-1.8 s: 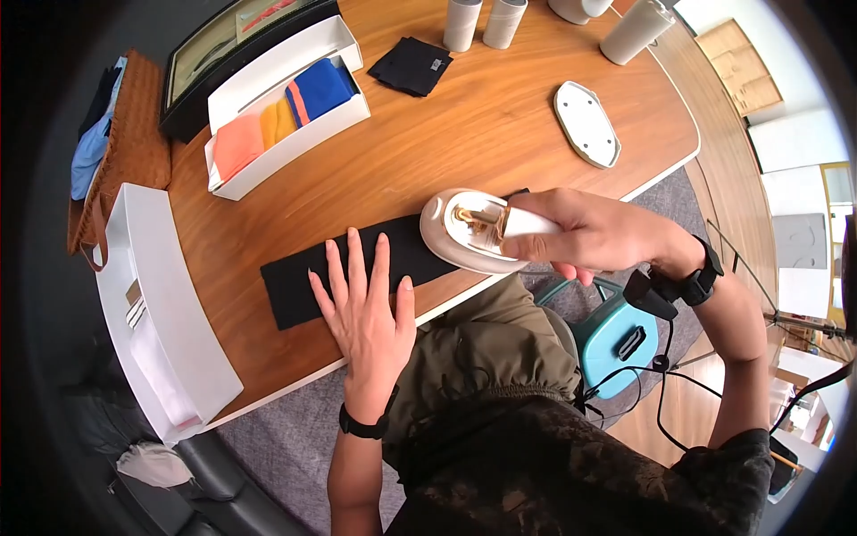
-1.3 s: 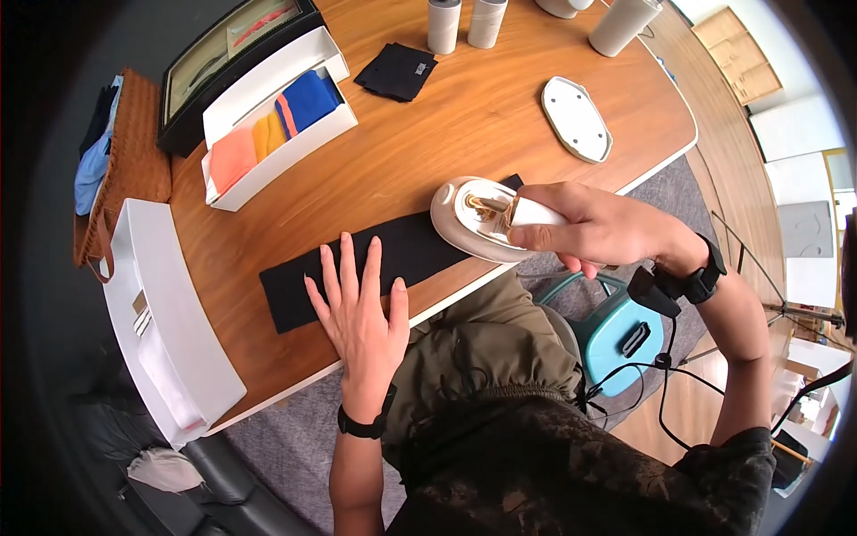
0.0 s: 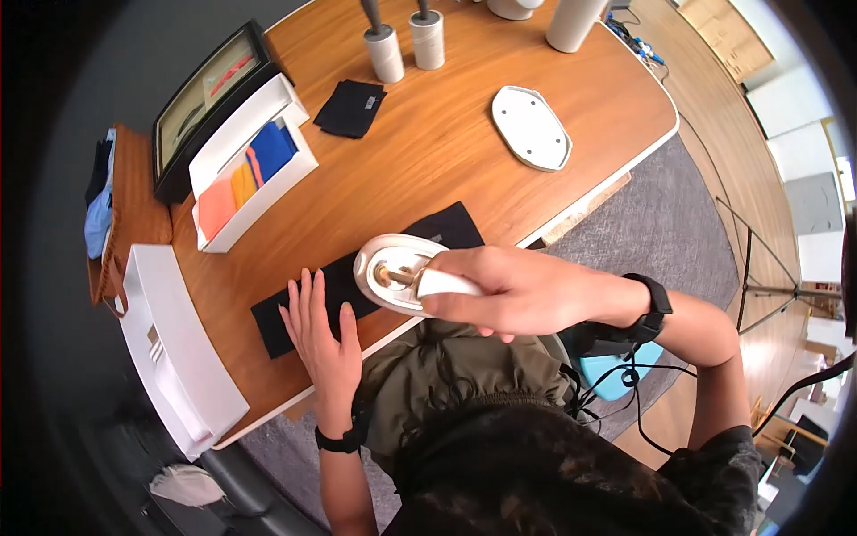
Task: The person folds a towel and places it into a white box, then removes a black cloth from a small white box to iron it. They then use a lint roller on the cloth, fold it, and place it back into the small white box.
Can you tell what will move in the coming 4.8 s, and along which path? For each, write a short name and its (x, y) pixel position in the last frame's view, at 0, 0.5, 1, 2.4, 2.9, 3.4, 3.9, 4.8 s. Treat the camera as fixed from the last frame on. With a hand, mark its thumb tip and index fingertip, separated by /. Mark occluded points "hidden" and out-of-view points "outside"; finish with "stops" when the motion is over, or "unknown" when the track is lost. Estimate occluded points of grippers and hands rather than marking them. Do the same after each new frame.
white handheld iron: (406, 275) (357, 276) (318, 269) (442, 211) (456, 242) (487, 175) (437, 242) (441, 236)
left hand: (345, 307)/(319, 273) (338, 311)/(305, 280) (339, 314)/(303, 282) (362, 304)/(324, 267) (367, 300)/(322, 266) (363, 297)/(318, 264) unknown
right hand: (431, 304)/(441, 306) (379, 278)/(390, 287) (325, 261)/(359, 278) (460, 191)/(494, 228) (490, 234)/(506, 265) (516, 162)/(521, 196) (462, 239)/(471, 255) (484, 224)/(490, 251)

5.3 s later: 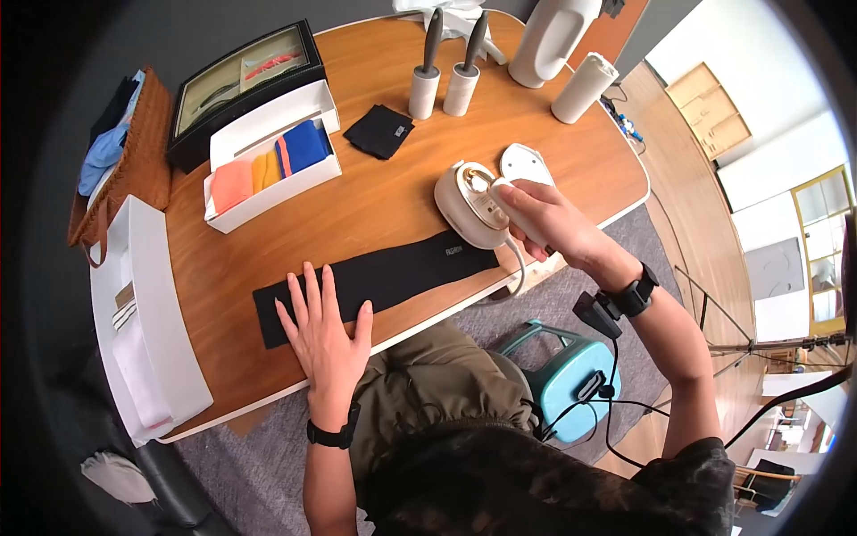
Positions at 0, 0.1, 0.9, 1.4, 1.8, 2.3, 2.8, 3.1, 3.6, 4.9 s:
white handheld iron: (477, 202) (481, 191) (404, 246) (376, 244) (405, 232) (403, 212) (376, 250) (373, 253) (349, 251) (333, 257)
long black cloth: (383, 279) (383, 279) (383, 279) (383, 279) (383, 279) (383, 279) (365, 294) (365, 295) (366, 307) (363, 311)
right hand: (504, 186)/(504, 217) (505, 181)/(505, 209) (428, 230)/(437, 255) (400, 224)/(416, 249) (437, 219)/(445, 244) (475, 193)/(455, 215) (412, 239)/(414, 258) (402, 248)/(401, 258) (366, 245)/(382, 262) (343, 252)/(362, 269)

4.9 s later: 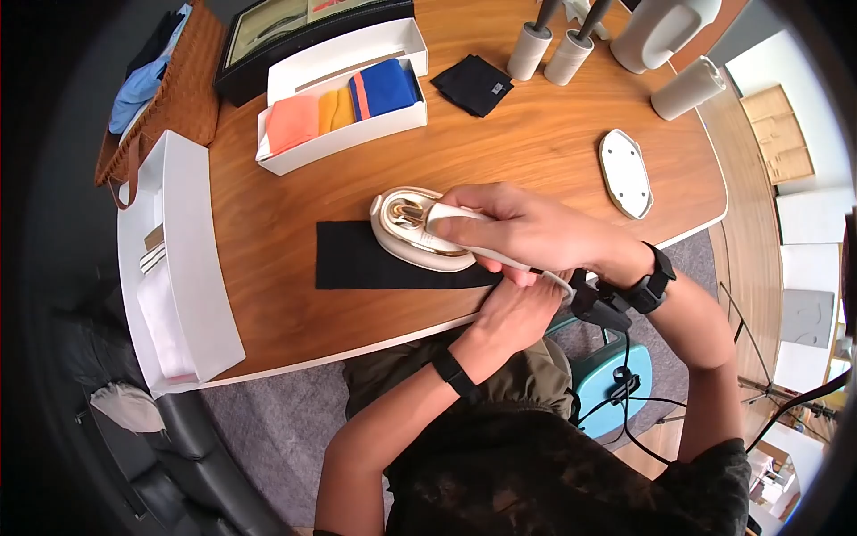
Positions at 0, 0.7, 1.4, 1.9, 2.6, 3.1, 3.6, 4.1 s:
white handheld iron: (422, 228) (458, 245) (429, 215) (477, 257) (460, 186) (472, 270) (447, 227) (462, 267)
long black cloth: (423, 275) (424, 273) (438, 269) (426, 264) (426, 260) (416, 260) (417, 262) (411, 259)
left hand: (552, 295)/(563, 262) (536, 335)/(542, 295) (525, 340)/(528, 312) (505, 347)/(513, 331) (501, 339)/(512, 315) (499, 357)/(506, 334) stops
right hand: (440, 227)/(451, 245) (495, 245)/(498, 267) (451, 198)/(464, 227) (522, 266)/(511, 278) (492, 171)/(489, 197) (515, 281)/(508, 290) (482, 214)/(489, 246) (509, 273)/(498, 282)

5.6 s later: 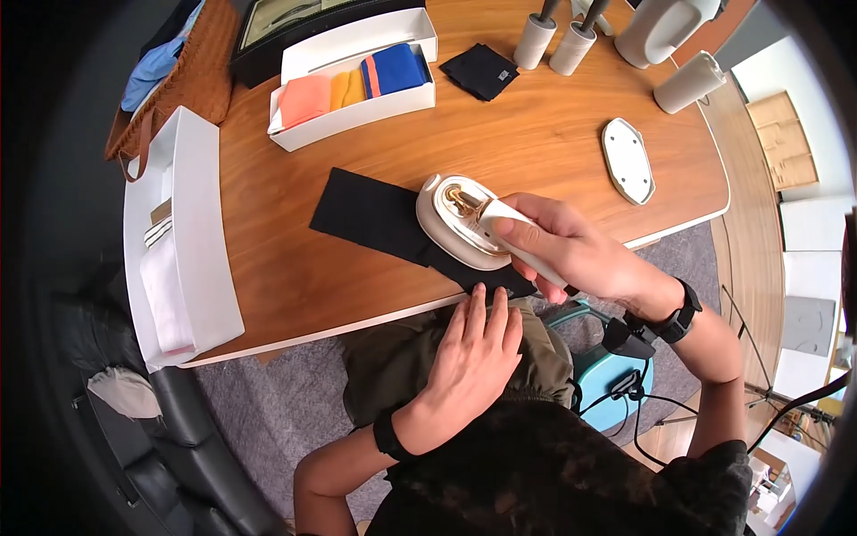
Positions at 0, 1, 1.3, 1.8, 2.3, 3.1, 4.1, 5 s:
white handheld iron: (466, 220) (446, 212) (438, 239) (443, 233) (427, 226) (430, 227) (421, 226) (398, 214)
long black cloth: (420, 237) (416, 245) (385, 227) (392, 235) (371, 224) (378, 197) (371, 208) (349, 196)
left hand: (516, 352)/(511, 309) (524, 348)/(524, 310) (522, 353)/(525, 311) (524, 350)/(517, 323) (520, 354)/(514, 329) (365, 237)/(353, 201) (513, 346)/(514, 288) (486, 292)/(491, 276)
right hand: (498, 221)/(493, 240) (480, 217)/(474, 237) (464, 248)/(461, 261) (473, 246)/(467, 257) (444, 223)/(448, 246) (452, 231)/(455, 248) (441, 224)/(443, 241) (405, 205)/(414, 230)

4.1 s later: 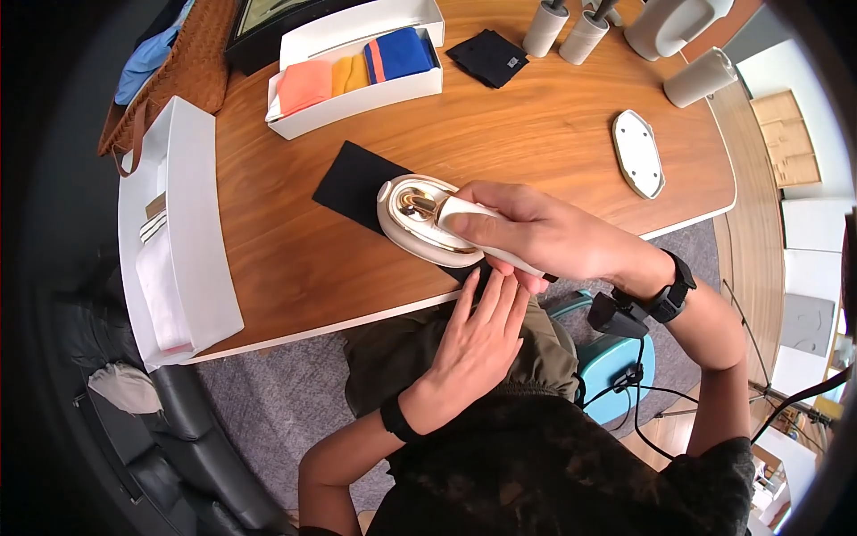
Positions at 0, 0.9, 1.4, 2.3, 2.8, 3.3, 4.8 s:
white handheld iron: (431, 220) (407, 207) (416, 203) (433, 198) (435, 198) hidden (385, 166)
long black cloth: (375, 198) (353, 186) (381, 223) (412, 234) stops
left hand: (521, 341)/(523, 283) (495, 287)/(501, 271) (499, 293)/(503, 271) (499, 291)/(504, 270) (500, 291)/(503, 269) (499, 291)/(503, 268) (496, 297)/(508, 264)
right hand: (454, 218)/(454, 235) (416, 197)/(424, 223) (435, 201)/(443, 225) (453, 182)/(462, 215) (453, 181)/(460, 209) unknown

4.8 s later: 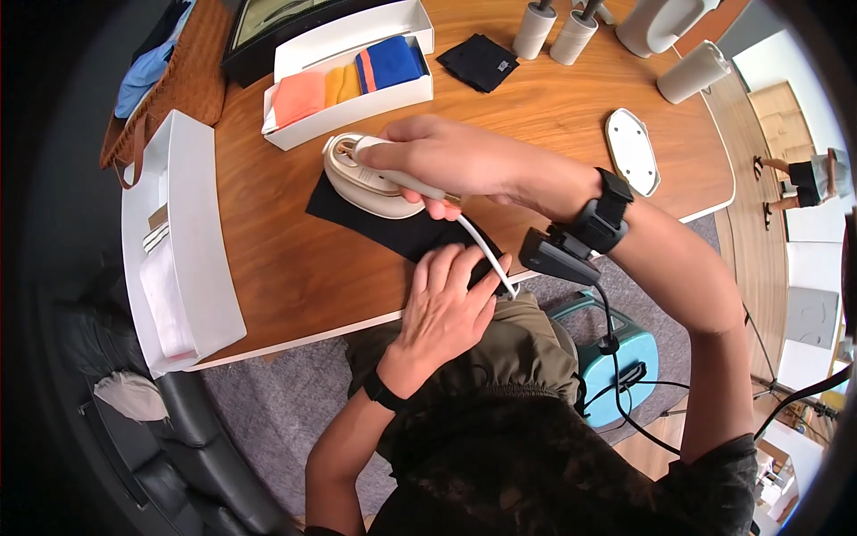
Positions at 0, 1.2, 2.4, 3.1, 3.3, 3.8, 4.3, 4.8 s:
white handheld iron: (374, 176) (348, 194) (386, 233) (363, 223) (367, 242) (396, 209) (463, 175) (404, 200)
long black cloth: (410, 234) (383, 253) (394, 283) (388, 277) (386, 288) (391, 272) (395, 259) (396, 255)
left hand: (491, 300)/(501, 267) (444, 315)/(435, 259) (434, 340)/(437, 304) (422, 340)/(419, 299) (418, 342)/(418, 302) (408, 345)/(413, 312) (401, 343)/(404, 312) (426, 332)/(413, 276)
right hand: (359, 149)/(387, 182) (334, 178)/(361, 204) (396, 234)/(406, 248) (376, 226)/(393, 243) (366, 242)/(381, 256) (400, 191)/(424, 221) (479, 161)/(490, 191) (409, 184)/(422, 209)

